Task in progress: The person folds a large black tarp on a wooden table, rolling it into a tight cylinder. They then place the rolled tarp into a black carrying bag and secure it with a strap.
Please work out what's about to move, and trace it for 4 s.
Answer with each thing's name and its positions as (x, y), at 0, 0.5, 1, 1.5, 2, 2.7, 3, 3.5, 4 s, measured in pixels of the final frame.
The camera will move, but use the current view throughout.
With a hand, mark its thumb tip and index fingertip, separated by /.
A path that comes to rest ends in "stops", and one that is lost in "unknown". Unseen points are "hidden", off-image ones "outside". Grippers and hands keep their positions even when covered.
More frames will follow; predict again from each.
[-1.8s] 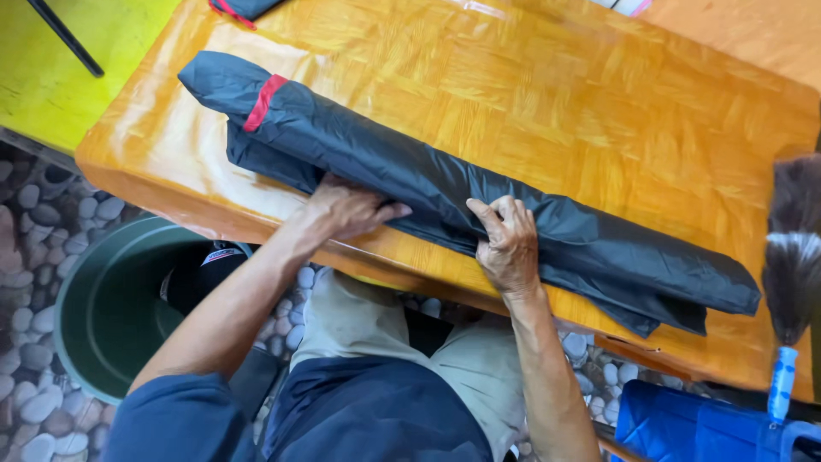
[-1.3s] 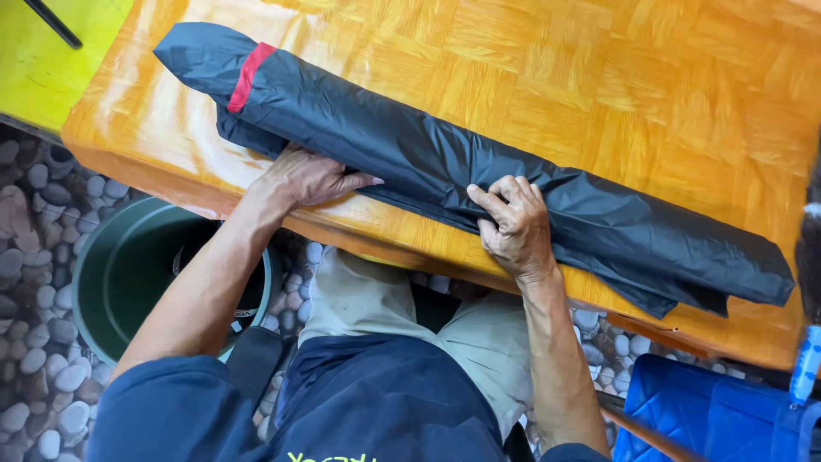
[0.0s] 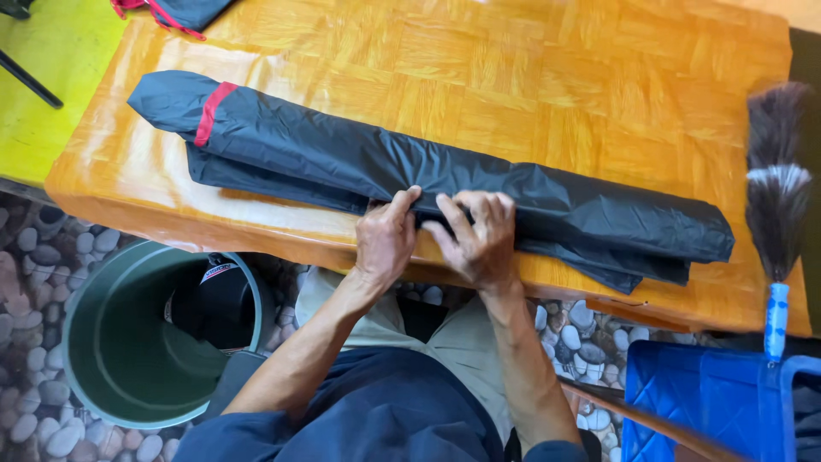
left hand: (412, 212)/(423, 191) (407, 212)/(420, 196) (407, 225)/(418, 207) (406, 228)/(417, 204) (407, 223)/(417, 204) (398, 223)/(415, 200) (402, 223)/(415, 199) (422, 218)/(416, 200) (424, 223)/(416, 202)
right hand: (430, 218)/(439, 199) (411, 227)/(427, 208) (405, 240)/(421, 216) (481, 244)/(505, 231) (596, 267)/(640, 230) (742, 245)/(741, 247) (680, 255)/(726, 247) (671, 258)/(720, 243) (457, 178)/(481, 141)

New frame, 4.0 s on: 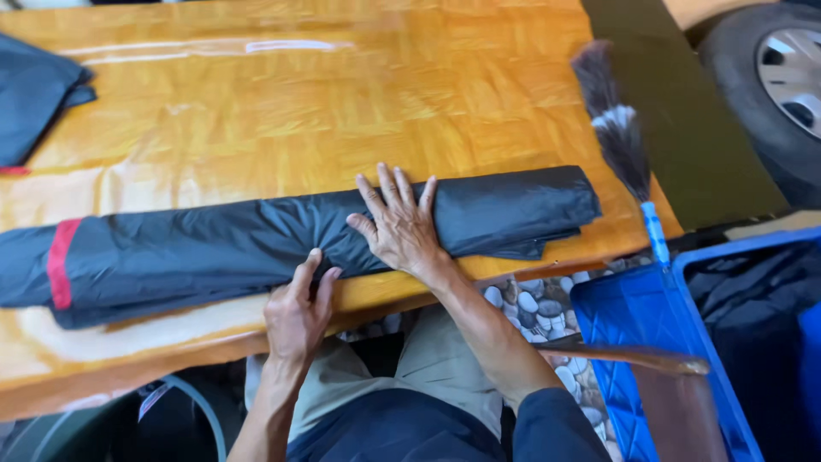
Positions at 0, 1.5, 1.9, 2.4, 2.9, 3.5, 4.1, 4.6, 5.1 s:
black tarp with red stripe: (301, 239) (341, 237) (338, 238) (338, 232) (345, 237) (346, 235) (333, 240) (330, 236) (308, 231)
left hand: (335, 272)/(320, 255) (120, 276)/outside (359, 234)/(337, 195) (256, 229)/(207, 194) (234, 231)/(178, 197) (189, 230)/(136, 207) (193, 244)/(119, 207) (226, 232)/(212, 188) (400, 231)/(403, 185)
right hand: (349, 219)/(359, 177) (446, 221)/(480, 176) (446, 219)/(480, 175) (450, 221)/(484, 176) (451, 221)/(484, 174) (452, 219)/(484, 173) (453, 219)/(483, 173) (450, 218)/(482, 170) (451, 211)/(487, 164)

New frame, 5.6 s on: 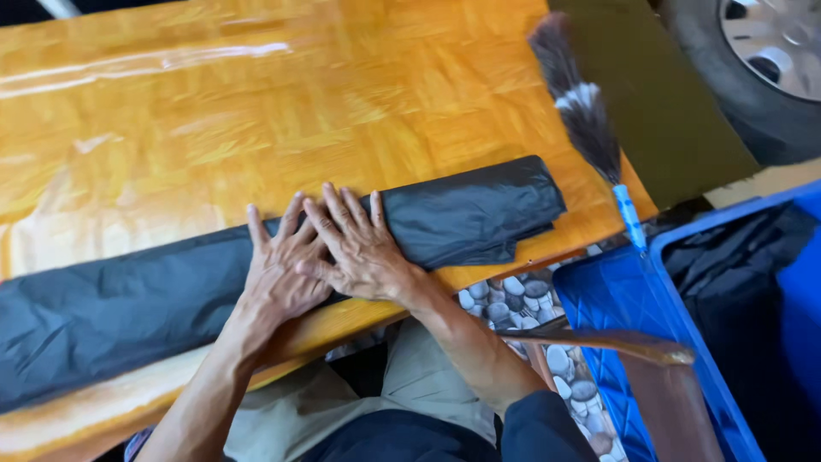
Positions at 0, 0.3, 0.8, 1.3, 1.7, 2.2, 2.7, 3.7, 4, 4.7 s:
black tarp with red stripe: (244, 273) (240, 274) (247, 278) (287, 272) (299, 266) (269, 275) (271, 273) (261, 271) (274, 261) (275, 269)
left hand: (341, 265)/(343, 212) (351, 266)/(345, 207) (348, 262)/(330, 207) (167, 282)/(113, 238) (129, 282)/(36, 259) (378, 254)/(374, 199) (451, 244)/(459, 200) (446, 239)/(454, 195) (449, 238)/(456, 194) (449, 241)/(468, 202)
right hand: (299, 272)/(307, 203) (395, 223)/(416, 172) (464, 191)/(490, 155) (473, 196)/(501, 157) (471, 198)/(501, 158) (468, 197)/(497, 156) (514, 189)/(544, 156) (465, 342)/(460, 346) (537, 270)/(531, 251) (460, 209)/(489, 202)

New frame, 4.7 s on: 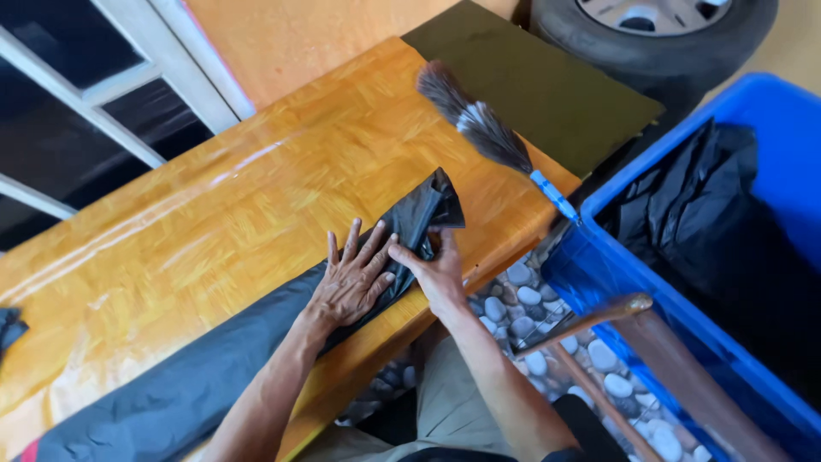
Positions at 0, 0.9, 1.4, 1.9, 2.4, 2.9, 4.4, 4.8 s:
black tarp with red stripe: (244, 344) (204, 374) (205, 375) (205, 376) (197, 378) (199, 369) (214, 372) (212, 375)
left hand: (393, 275)/(399, 237) (366, 252)/(372, 239) (363, 241)/(362, 223) (348, 237)/(357, 219) (351, 239)/(358, 225) (354, 256)/(351, 247) (391, 299)/(362, 238) (390, 298)/(359, 237)
right hand: (387, 245)/(416, 231) (403, 261)/(363, 230) (371, 236)/(367, 215) (356, 261)/(359, 220) (356, 263)/(360, 222) (358, 267)/(357, 226) (410, 227)/(408, 209) (397, 255)/(411, 233)

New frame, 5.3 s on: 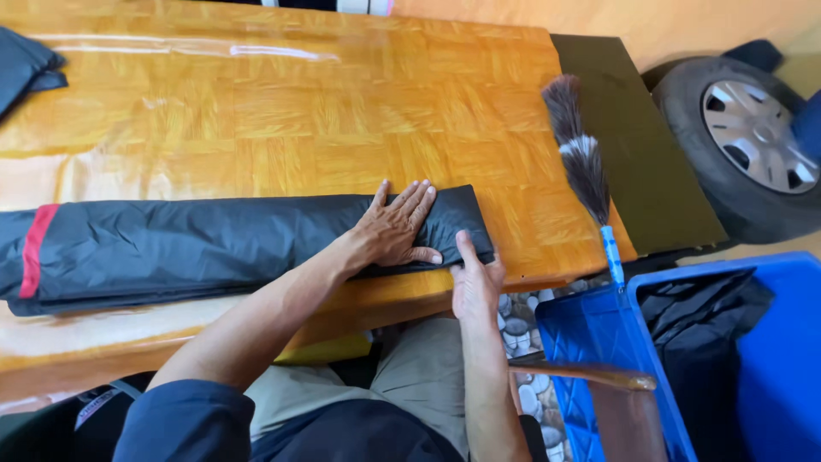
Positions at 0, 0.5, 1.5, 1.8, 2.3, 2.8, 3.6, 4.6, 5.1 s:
black tarp with red stripe: (237, 244) (226, 240) (224, 245) (224, 245) (221, 246) (195, 249) (201, 245) (192, 250) (194, 258)
left hand: (443, 264)/(433, 193) (427, 261)/(422, 183) (421, 258)/(416, 213) (423, 257)/(418, 212) (408, 243)/(415, 215) (389, 231)/(396, 224) (375, 198)/(370, 161) (360, 193)/(365, 162) (321, 225)/(313, 194)
right hand: (453, 224)/(471, 222) (427, 218)/(424, 197) (439, 218)/(454, 184) (492, 239)/(515, 235) (423, 243)/(461, 224) (407, 253)/(403, 225) (397, 200)/(392, 181) (370, 184)/(373, 179) (350, 189)/(359, 178)

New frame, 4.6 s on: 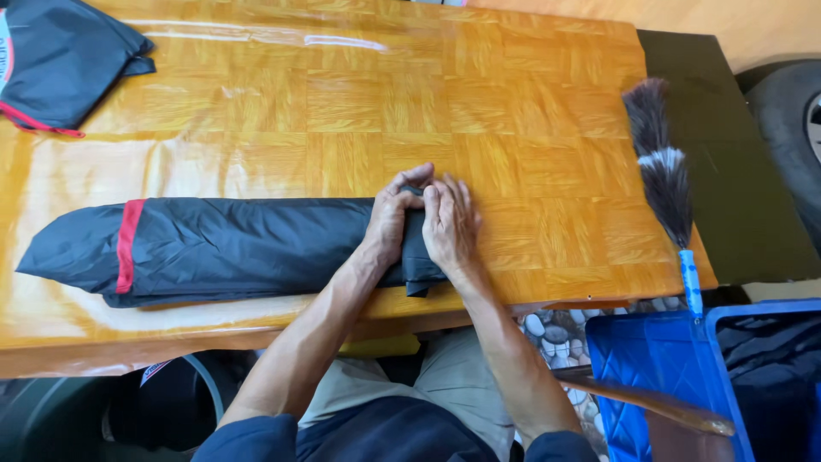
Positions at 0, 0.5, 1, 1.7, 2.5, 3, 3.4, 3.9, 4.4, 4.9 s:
black tarp with red stripe: (257, 246) (259, 256) (255, 260) (252, 259) (249, 262) (321, 220) (320, 222) (325, 226) (332, 224) (336, 226)
left hand: (421, 199)/(427, 167) (381, 231)/(375, 199) (386, 247)/(392, 206) (390, 252)/(392, 211) (397, 251)/(385, 211) (444, 223)/(441, 182) (407, 215)/(395, 168) (393, 237)/(366, 185) (347, 242)/(283, 201) (357, 256)/(295, 194)
right hand: (431, 191)/(433, 184) (411, 195)/(418, 183) (391, 203)/(412, 189) (434, 222)/(445, 196) (397, 227)/(420, 190) (450, 199)/(459, 172) (433, 185)/(442, 165) (417, 184)/(429, 159) (420, 189)/(425, 168) (417, 186)/(427, 161)

